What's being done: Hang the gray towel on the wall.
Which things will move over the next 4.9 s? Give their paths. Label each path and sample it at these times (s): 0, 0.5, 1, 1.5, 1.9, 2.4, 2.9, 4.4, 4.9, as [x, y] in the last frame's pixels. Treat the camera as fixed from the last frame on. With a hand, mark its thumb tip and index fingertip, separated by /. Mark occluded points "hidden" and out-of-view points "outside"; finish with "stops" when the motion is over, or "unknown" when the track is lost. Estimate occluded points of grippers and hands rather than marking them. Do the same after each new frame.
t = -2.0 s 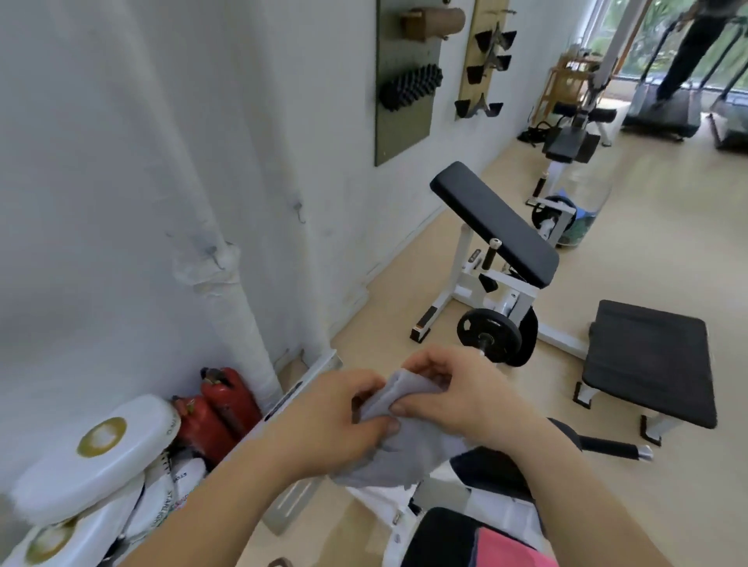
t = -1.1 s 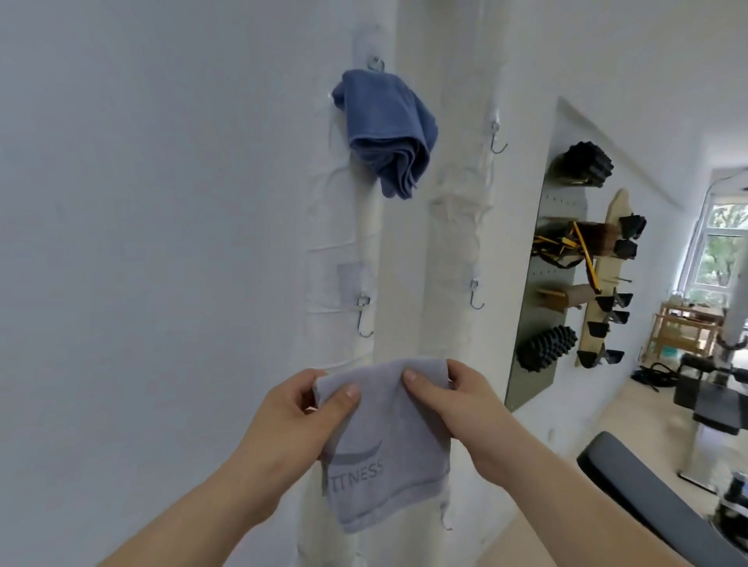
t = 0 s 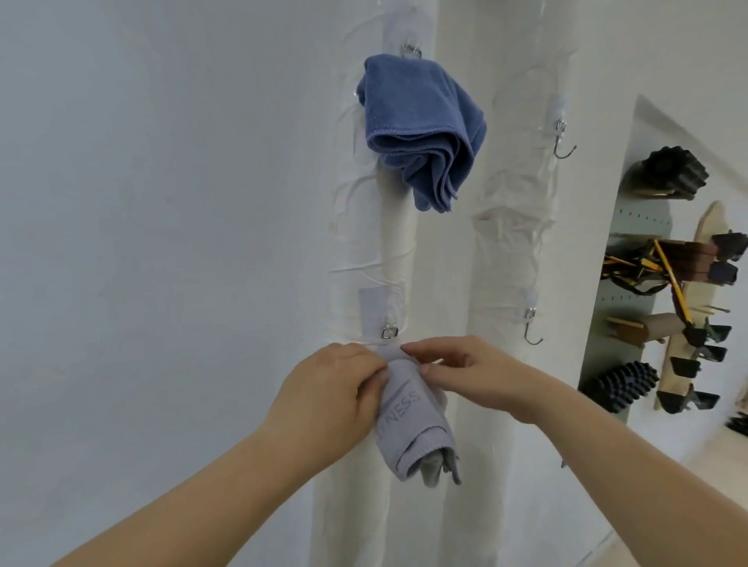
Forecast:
gray fitness towel: [413, 415] [405, 424] [407, 426] [407, 430] [396, 428] [405, 434] [406, 433] [404, 426] [404, 426]
left hand: [386, 373]/[386, 379] [404, 409]/[397, 362] [395, 409]/[395, 362] [390, 390]/[385, 362] [373, 411]/[372, 379] [386, 391]/[378, 392] [375, 391]/[375, 357] outside unknown
right hand: [417, 372]/[397, 354] [402, 406]/[390, 370] [400, 398]/[386, 365] [399, 383]/[388, 346] [397, 378]/[388, 356] [392, 390]/[383, 369] [404, 389]/[397, 366] [503, 480]/[489, 449] outside

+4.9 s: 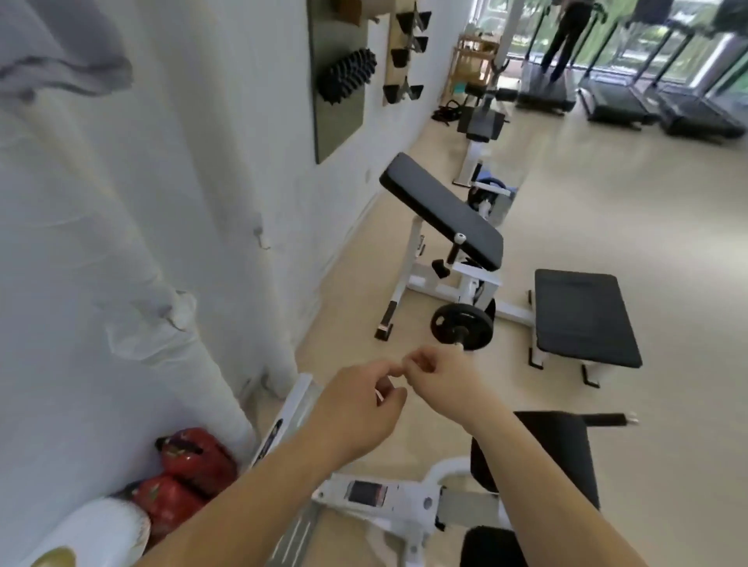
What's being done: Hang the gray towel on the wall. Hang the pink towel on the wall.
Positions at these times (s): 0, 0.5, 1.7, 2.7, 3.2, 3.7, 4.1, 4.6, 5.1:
pink towel: hidden outside [652, 557] [297, 177] outside outside [218, 3] [238, 14] [236, 23]
left hand: [401, 384]/[409, 368] outside [638, 537]/[632, 504] [242, 133]/[232, 107] outside outside outside outside outside
right hand: [405, 362]/[403, 372] outside [674, 495]/[663, 501] [309, 100]/[310, 122] outside outside outside outside outside

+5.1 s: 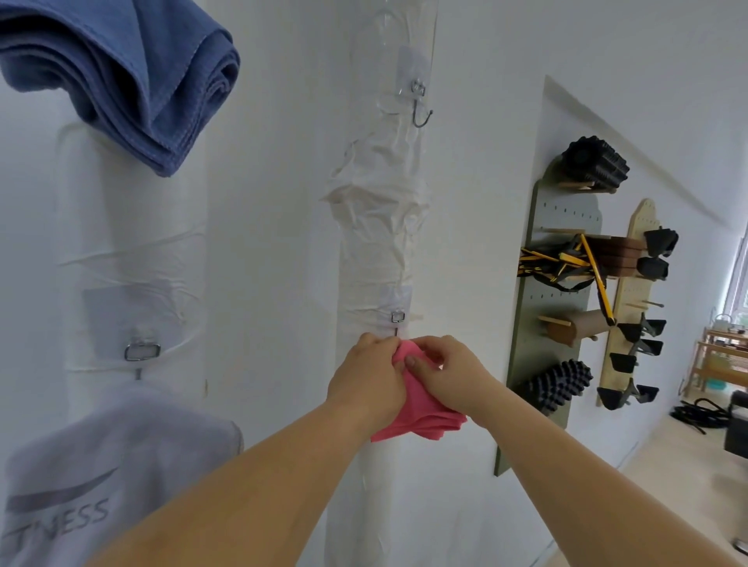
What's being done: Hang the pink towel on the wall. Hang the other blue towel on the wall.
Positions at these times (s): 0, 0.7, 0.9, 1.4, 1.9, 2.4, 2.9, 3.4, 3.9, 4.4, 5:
pink towel: [418, 397] [421, 398] [420, 399] [422, 391] [416, 386] [411, 377] stops
left hand: [401, 355]/[409, 352] [394, 358]/[402, 352] [397, 361]/[404, 354] [388, 362]/[403, 360] [381, 367]/[392, 345] [411, 471]/[428, 445] unknown
right hand: [409, 358]/[402, 350] [413, 356]/[398, 347] [412, 358]/[396, 349] [425, 343]/[399, 338] [433, 338]/[409, 329] [452, 419]/[436, 415] unknown

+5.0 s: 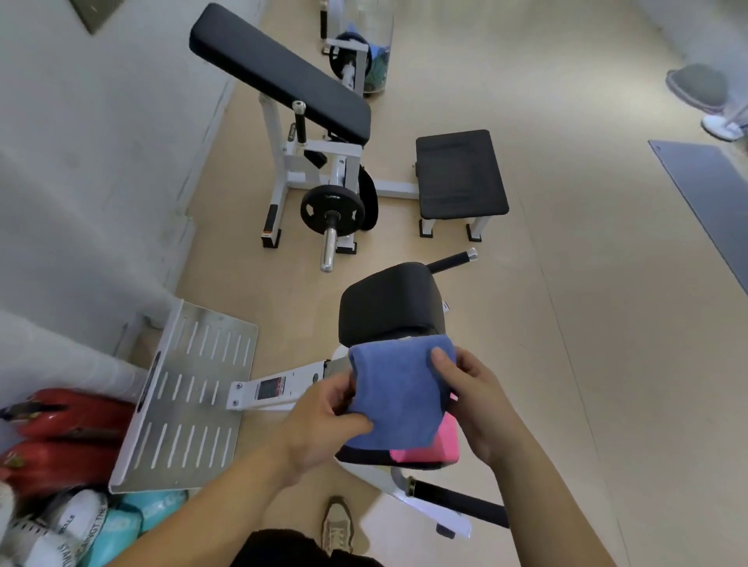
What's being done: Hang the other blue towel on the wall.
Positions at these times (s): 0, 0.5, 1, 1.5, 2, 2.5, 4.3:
small blue towel: [400, 392] [71, 402] outside outside outside outside outside
left hand: [375, 421]/[387, 393] [10, 450]/[21, 421] outside outside outside outside outside
right hand: [432, 357]/[425, 348] [114, 358]/[124, 352] outside outside outside outside outside

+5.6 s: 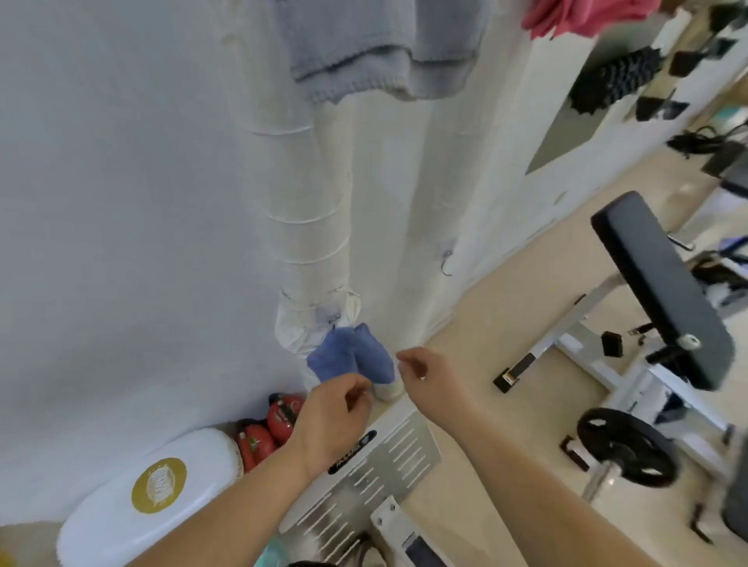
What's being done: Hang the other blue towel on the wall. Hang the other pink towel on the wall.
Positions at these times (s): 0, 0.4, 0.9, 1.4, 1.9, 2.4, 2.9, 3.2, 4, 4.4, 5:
pink towel: hidden outside outside outside outside outside [499, 446] [502, 368] [458, 280] [448, 292] [452, 299]
left hand: [365, 398]/[372, 397] outside outside outside outside outside/[457, 528] [493, 436]/[505, 409] [493, 353]/[489, 344] [430, 278]/[437, 268] [416, 283]/[426, 278] [450, 275]/[452, 266]
right hand: [402, 367]/[394, 367] outside outside outside outside outside [495, 442]/[509, 379] [520, 350]/[526, 346] [477, 251]/[486, 244] [464, 264]/[467, 260] [454, 272]/[448, 272]

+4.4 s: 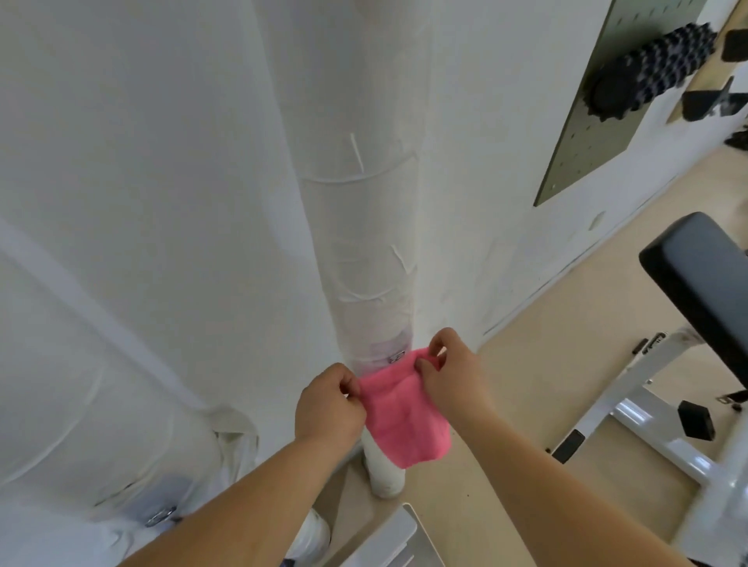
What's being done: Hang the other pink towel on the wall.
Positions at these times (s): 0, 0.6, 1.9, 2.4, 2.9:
left hand: [344, 404]/[357, 397] [395, 392]/[399, 375] [394, 401]/[396, 373] [396, 390]/[403, 392] [384, 406]/[391, 384]
right hand: [428, 362]/[430, 359] [410, 378]/[405, 374] [421, 410]/[405, 372] stops

